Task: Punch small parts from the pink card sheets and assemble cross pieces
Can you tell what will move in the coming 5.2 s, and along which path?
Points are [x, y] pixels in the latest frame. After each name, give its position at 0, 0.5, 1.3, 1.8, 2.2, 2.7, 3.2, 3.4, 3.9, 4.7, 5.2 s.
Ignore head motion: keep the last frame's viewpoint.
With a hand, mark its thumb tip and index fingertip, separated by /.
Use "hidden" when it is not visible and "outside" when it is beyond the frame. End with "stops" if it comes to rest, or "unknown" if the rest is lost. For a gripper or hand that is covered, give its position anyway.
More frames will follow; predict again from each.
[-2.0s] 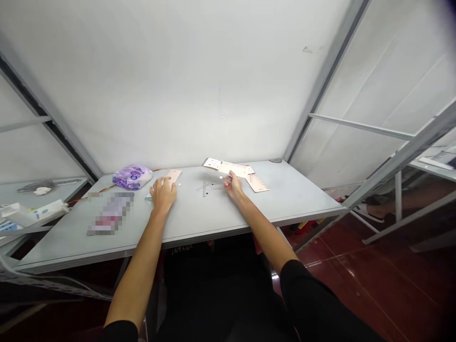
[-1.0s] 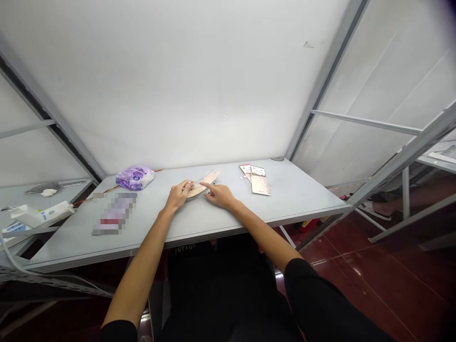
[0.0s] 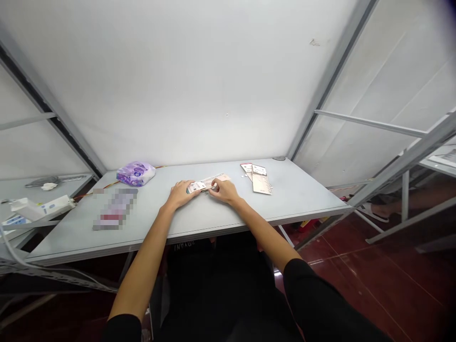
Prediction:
pink card packet with green edge: [207, 183] [200, 179] [206, 175] [238, 166] [256, 175] [257, 178] [257, 178] [257, 178] [257, 178] [257, 177] [204, 175]
left hand: [199, 190]/[194, 183] [191, 186]/[186, 183] [187, 178]/[191, 176] [190, 179]/[188, 170] [195, 185]/[194, 180] [201, 195]/[196, 183] [202, 197]/[197, 183] unknown
right hand: [210, 190]/[212, 186] [218, 182]/[216, 182] [215, 176]/[213, 185] [238, 166]/[234, 169] [257, 169]/[250, 169] [217, 185]/[222, 175] unknown

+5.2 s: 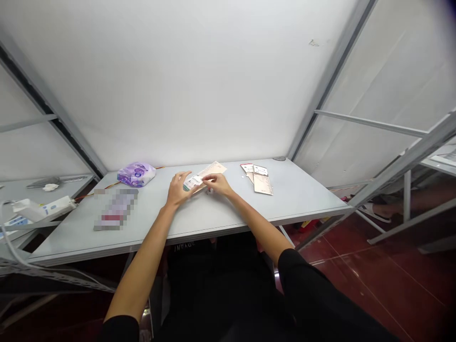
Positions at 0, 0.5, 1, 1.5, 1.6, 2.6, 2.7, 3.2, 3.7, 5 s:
pink card packet with green edge: [204, 176] [193, 178] [193, 179] [199, 180] [201, 179] [200, 182] [199, 181] [184, 177] [178, 177] [173, 178]
pink card packet with white label: [262, 181] [262, 181] [262, 181] [262, 181] [262, 181] [262, 181] [262, 181] [262, 181] [267, 180] [211, 180]
left hand: [197, 185]/[192, 173] [186, 183]/[187, 180] [185, 182]/[186, 179] [191, 185]/[193, 182] [192, 185]/[194, 182] [191, 185]/[196, 182] [191, 184]/[195, 181] [180, 184]/[182, 181] [183, 185]/[182, 184] [199, 190]/[203, 182]
right hand: [202, 181]/[202, 182] [220, 187]/[215, 183] [213, 188]/[209, 187] [215, 177]/[211, 176] [213, 179]/[209, 179] [205, 180]/[202, 178] [210, 176]/[208, 173] [252, 165]/[258, 166] [258, 166]/[257, 162] [204, 186]/[202, 183]

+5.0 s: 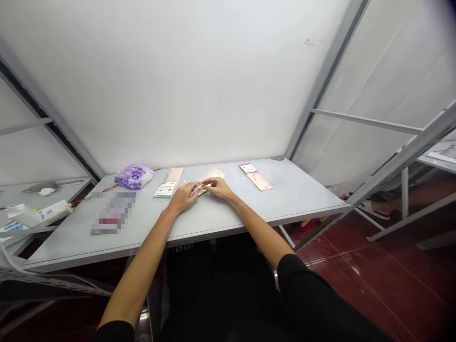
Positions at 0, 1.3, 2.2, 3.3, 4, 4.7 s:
pink card packet with white label: [207, 181] [190, 178] [201, 183] [176, 179] [174, 179] [169, 181]
pink card packet with red edge: [256, 177] [256, 177] [256, 177] [258, 178] [260, 178] [206, 175]
left hand: [197, 191]/[201, 183] [182, 180]/[184, 180] [193, 186]/[196, 183] [177, 188]/[172, 185] [178, 189]/[172, 184] [190, 184]/[188, 178]
right hand: [203, 187]/[201, 185] [209, 189]/[207, 189] [207, 182]/[204, 182] [250, 168]/[252, 168] [251, 169]/[253, 167] [209, 179]/[209, 175]

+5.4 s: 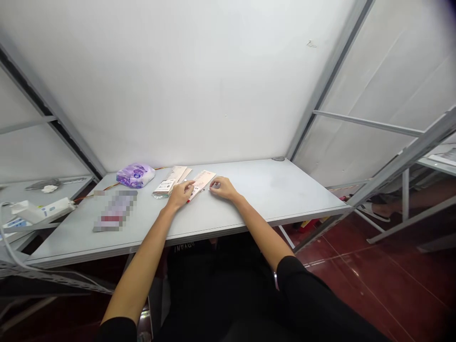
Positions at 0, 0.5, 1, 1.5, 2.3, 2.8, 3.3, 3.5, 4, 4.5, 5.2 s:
pink card packet with red edge: [199, 183] [198, 181] [192, 177] [196, 180] [202, 176] [177, 176] [166, 176] [166, 175] [163, 181] [165, 174] [199, 173]
left hand: [194, 188]/[196, 183] [191, 185]/[194, 182] [184, 179]/[187, 177] [188, 182]/[190, 180] [189, 176]/[192, 175] [177, 186]/[175, 182] [172, 185]/[166, 179] [184, 182]/[177, 171] [209, 196]/[205, 184] [174, 179]/[163, 172] [196, 178]/[192, 175]
right hand: [211, 188]/[210, 188] [210, 191]/[208, 187] [209, 190]/[208, 187] [215, 176]/[213, 178] [204, 205]/[200, 200] unknown

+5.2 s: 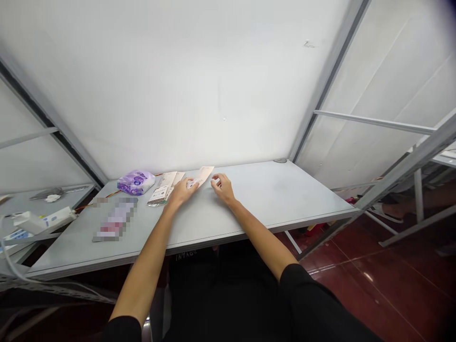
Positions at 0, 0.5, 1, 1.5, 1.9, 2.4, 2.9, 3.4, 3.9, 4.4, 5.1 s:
pink card packet with white label: [163, 188] [163, 188] [163, 188] [163, 188] [163, 188] [163, 188] [164, 184] [193, 179] [200, 186] [202, 186] [201, 181]
pink card packet with red edge: [199, 179] [204, 183] [191, 175] [201, 174] [237, 169] [258, 183] stops
left hand: [196, 184]/[193, 181] [194, 186]/[195, 185] [190, 184]/[185, 179] [197, 186]/[195, 180] [199, 190]/[199, 184] [210, 200]/[213, 195] [169, 191]/[162, 186] [192, 187]/[190, 182] [195, 188]/[197, 185] [200, 191]/[200, 184] [197, 189]/[195, 181]
right hand: [213, 183]/[211, 181] [208, 198]/[201, 190] [218, 186]/[211, 186] [212, 185]/[208, 175] [231, 172]/[231, 169] [223, 180]/[222, 175] [215, 189]/[211, 186] [210, 188]/[207, 179] [211, 191]/[205, 185] [213, 190]/[205, 181] [213, 184]/[209, 183]

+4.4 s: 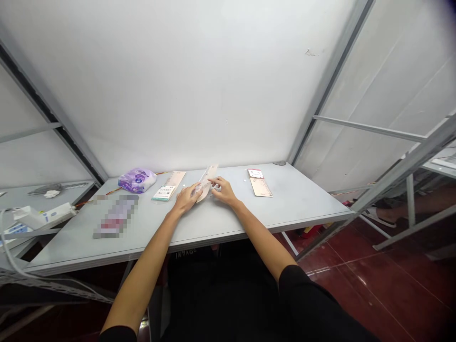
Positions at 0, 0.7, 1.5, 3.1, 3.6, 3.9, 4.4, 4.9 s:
pink card packet with green edge: [170, 185] [170, 185] [170, 185] [170, 185] [176, 183] [177, 182] [197, 184] [206, 189]
pink card packet with white label: [204, 184] [203, 180] [185, 173] [260, 183] [267, 185] stops
left hand: [201, 191]/[200, 184] [198, 188]/[196, 180] [187, 183]/[178, 175] [184, 188]/[181, 182] [178, 192]/[169, 185] [177, 188]/[170, 185] [187, 188]/[194, 185] [196, 192]/[201, 188]
right hand: [214, 190]/[206, 181] [214, 184]/[210, 183] [212, 188]/[211, 185] [242, 173]/[251, 170] [237, 174]/[238, 173] [228, 180]/[225, 180] [214, 190]/[208, 180] [210, 193]/[207, 187]

